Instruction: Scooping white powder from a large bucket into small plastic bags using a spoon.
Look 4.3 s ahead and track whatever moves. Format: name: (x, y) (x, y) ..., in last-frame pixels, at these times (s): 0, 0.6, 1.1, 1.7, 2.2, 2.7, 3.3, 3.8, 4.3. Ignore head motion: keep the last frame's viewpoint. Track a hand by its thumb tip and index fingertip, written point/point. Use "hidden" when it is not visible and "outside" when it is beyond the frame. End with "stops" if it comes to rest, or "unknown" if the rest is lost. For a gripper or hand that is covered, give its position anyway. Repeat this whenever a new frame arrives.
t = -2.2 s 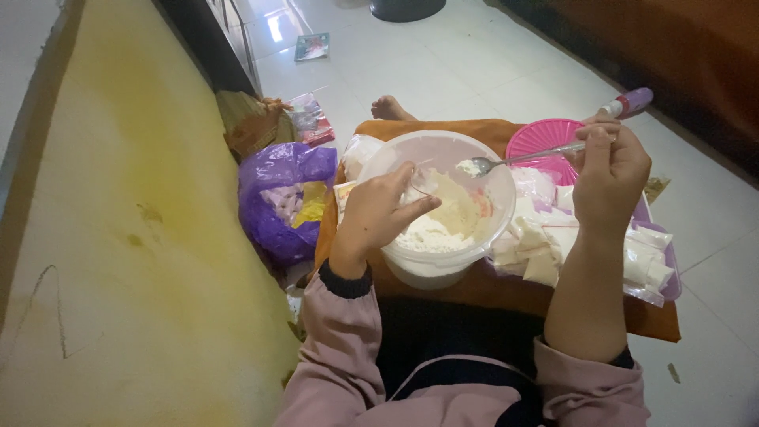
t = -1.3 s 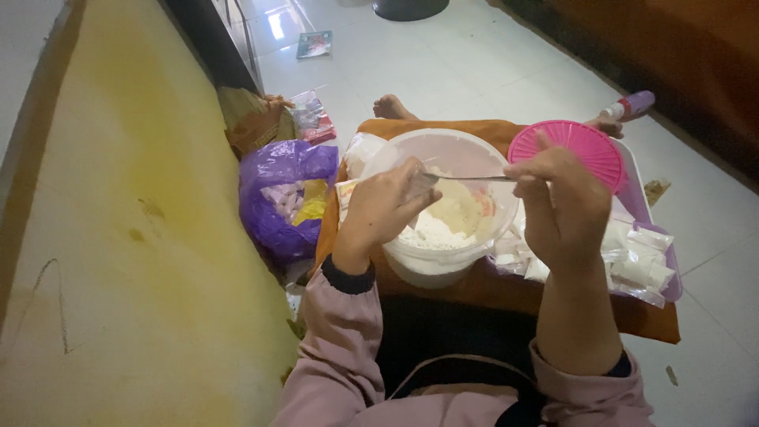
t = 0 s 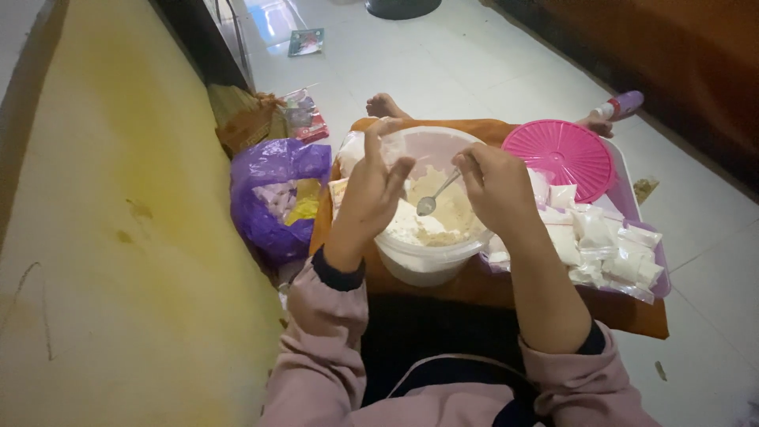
long metal spoon: (448, 184) (445, 167) (441, 187) (448, 178) (485, 158) (518, 158) (522, 156) (486, 182) (496, 159)
small clear zip bag: (393, 149) (397, 159) (406, 175) (407, 177) (413, 180) (416, 184) (420, 191) (419, 187) (415, 177)
left hand: (411, 156)/(397, 122) (415, 168)/(417, 153) (418, 187)/(408, 165) (429, 192)/(405, 169) (434, 195)/(411, 176) (435, 203)/(410, 171) (439, 207)/(418, 171) (438, 202)/(419, 169) (422, 186)/(413, 164)
right hand: (460, 160)/(458, 163) (464, 156)/(460, 159) (456, 170)/(451, 171) (475, 150)/(467, 159) (549, 139)/(527, 142) (592, 138)/(575, 136) (610, 135)/(591, 134) (547, 180)/(535, 189) (542, 144)/(536, 151)

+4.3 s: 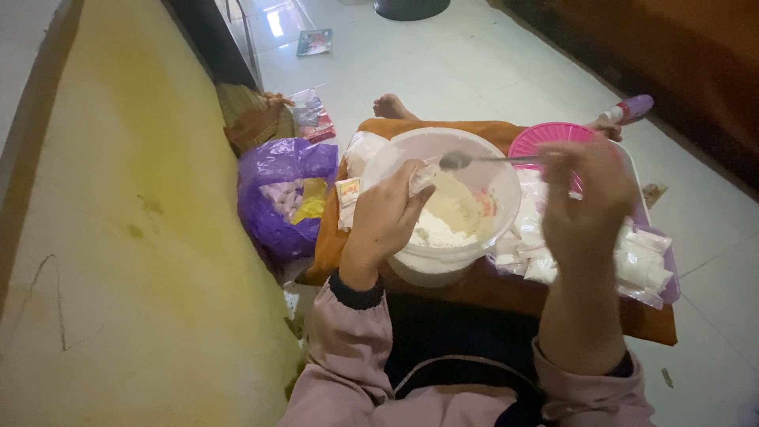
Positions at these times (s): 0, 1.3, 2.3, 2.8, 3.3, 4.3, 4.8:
long metal spoon: (504, 160) (456, 190) (456, 194) (462, 192) (511, 183) (531, 177) (532, 165)
left hand: (429, 187)/(420, 164) (441, 194)/(419, 171) (442, 196)/(419, 174) (442, 198)/(419, 175) (441, 199)/(417, 176) (442, 202)/(416, 176) (445, 204)/(417, 190)
right hand: (551, 146)/(544, 153) (465, 171)/(465, 180) (462, 163)/(464, 171) (491, 154)/(484, 168) (567, 163)/(554, 166) (590, 156)/(579, 161) (617, 142)/(598, 148)

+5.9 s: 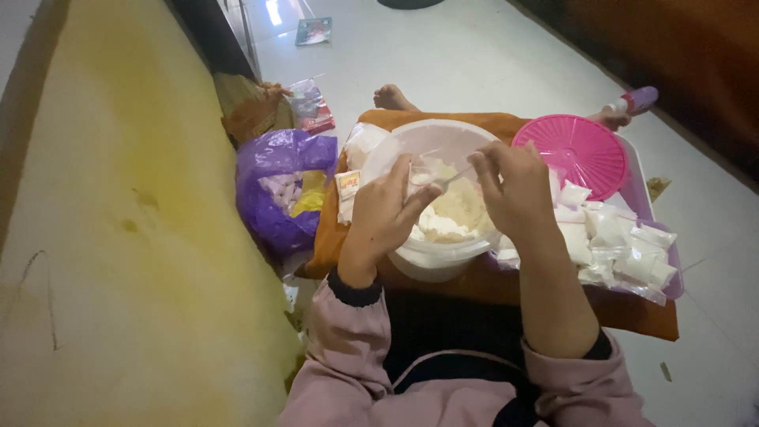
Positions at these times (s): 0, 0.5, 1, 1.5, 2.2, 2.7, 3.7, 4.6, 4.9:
long metal spoon: (457, 176) (457, 192) (467, 181) (508, 165) (489, 183) (501, 149) (460, 191) (464, 182) (495, 170)
left hand: (442, 190)/(418, 161) (443, 191)/(415, 171) (446, 194)/(416, 171) (445, 193)/(415, 178) (447, 194)/(417, 167) (434, 185)/(422, 165) (444, 195)/(420, 176) stops
right hand: (476, 157)/(478, 159) (468, 172)/(466, 169) (497, 150)/(488, 157) (580, 142)/(564, 149) (546, 182)/(532, 184) (523, 143)/(512, 140) (469, 166)/(468, 173) (494, 149)/(482, 161) (558, 144)/(535, 151)

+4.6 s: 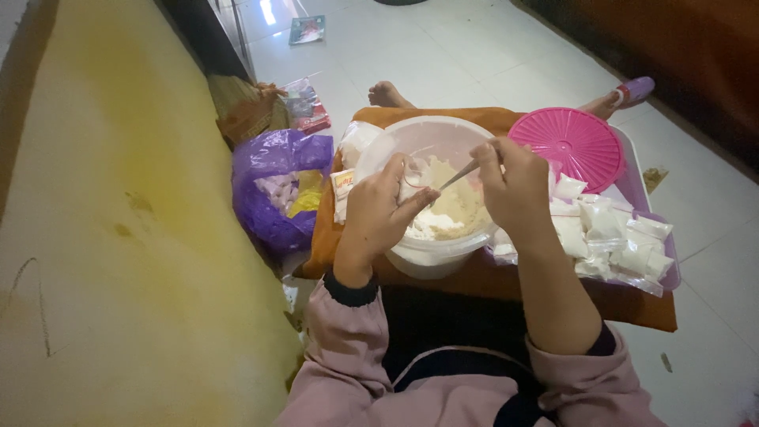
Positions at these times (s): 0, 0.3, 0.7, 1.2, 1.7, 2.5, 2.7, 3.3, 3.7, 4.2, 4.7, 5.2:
long metal spoon: (458, 177) (489, 164) (526, 169) (537, 166) (540, 163) (549, 113) (545, 100) (477, 129) (466, 144) (455, 170) (449, 178) (459, 156)
small clear zip bag: (415, 176) (417, 177) (418, 178) (418, 179) (419, 180) (426, 138) (428, 140) (417, 141) (414, 133) stops
left hand: (439, 191)/(414, 174) (441, 190)/(414, 174) (440, 192)/(412, 181) (441, 193)/(413, 179) (441, 194)/(414, 181) (436, 151)/(421, 131) (438, 155)/(426, 135) (428, 150)/(420, 129) (426, 129)/(422, 128) (430, 142)/(417, 131) (427, 137)/(420, 132) (433, 142)/(422, 136)
right hand: (487, 144)/(476, 156) (551, 137)/(529, 144) (598, 149)/(576, 148) (612, 145)/(587, 146) (614, 142)/(591, 144) (645, 82)/(617, 85) (638, 62)/(613, 70) (523, 130)/(510, 131) (492, 119)/(488, 126) (460, 149)/(462, 148) (473, 136)/(467, 149) (516, 121)/(497, 128)

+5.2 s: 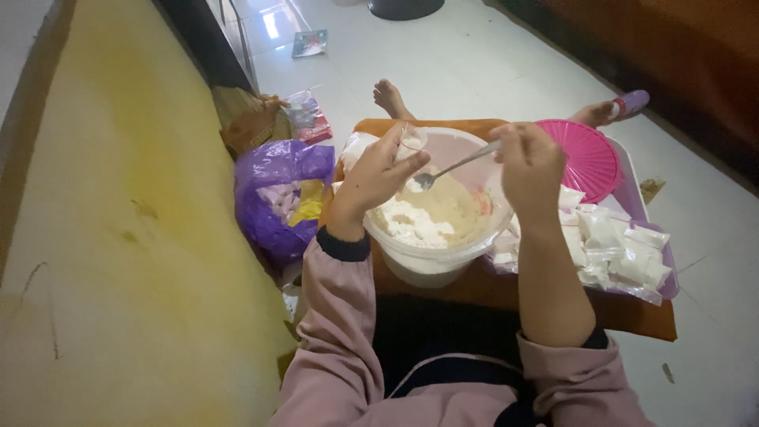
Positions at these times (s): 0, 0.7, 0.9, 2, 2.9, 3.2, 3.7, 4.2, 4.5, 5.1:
long metal spoon: (457, 165) (525, 165) (532, 157) (515, 139) (443, 217) stops
small clear zip bag: (410, 144) (418, 150) (421, 155) (419, 155) (415, 158) (416, 164) (419, 170) (420, 190) (432, 190) (422, 185)
left hand: (431, 151)/(421, 145) (430, 166)/(412, 140) (432, 177)/(413, 141) (433, 175)/(418, 149) (433, 177)/(417, 158) (437, 190)/(419, 164) (435, 189)/(417, 165) (426, 166)/(421, 171) (423, 161)/(421, 166) (422, 161)/(420, 164)
right hand: (512, 131)/(494, 137) (598, 154)/(584, 152) (614, 143)/(595, 142) (603, 155)/(580, 150) (446, 159)/(449, 159) (429, 167)/(432, 159) (442, 175)/(442, 166) (445, 182)/(437, 166) (449, 171)/(443, 151) (442, 174)/(441, 151)

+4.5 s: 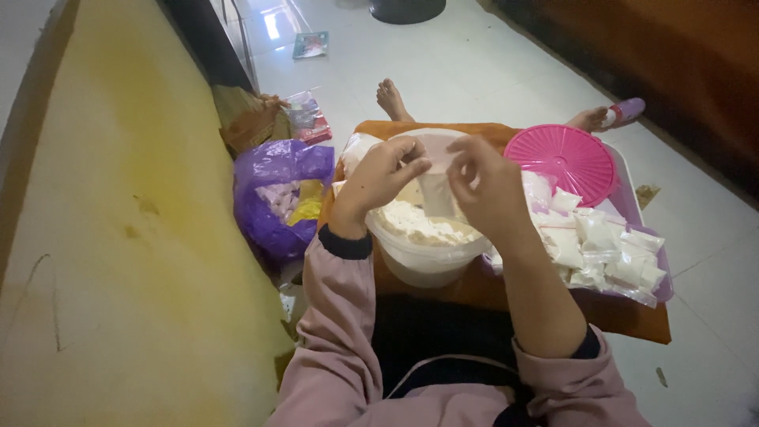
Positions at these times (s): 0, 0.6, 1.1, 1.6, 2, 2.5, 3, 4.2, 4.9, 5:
left hand: (427, 160)/(425, 166) (426, 160)/(424, 163) (427, 162)/(425, 159) (430, 172)/(430, 155) (431, 175)/(431, 153) (435, 179)/(434, 154) (432, 183)/(425, 159) (421, 165)/(401, 143) (433, 173)/(417, 151) (432, 175)/(416, 151)
right hand: (452, 171)/(447, 150) (445, 173)/(445, 150) (442, 184)/(440, 146) (448, 178)/(446, 146) (447, 179)/(445, 146) (446, 179)/(443, 144) (442, 183)/(443, 155) (463, 165)/(474, 145) (454, 166)/(464, 156) (458, 163)/(469, 154)

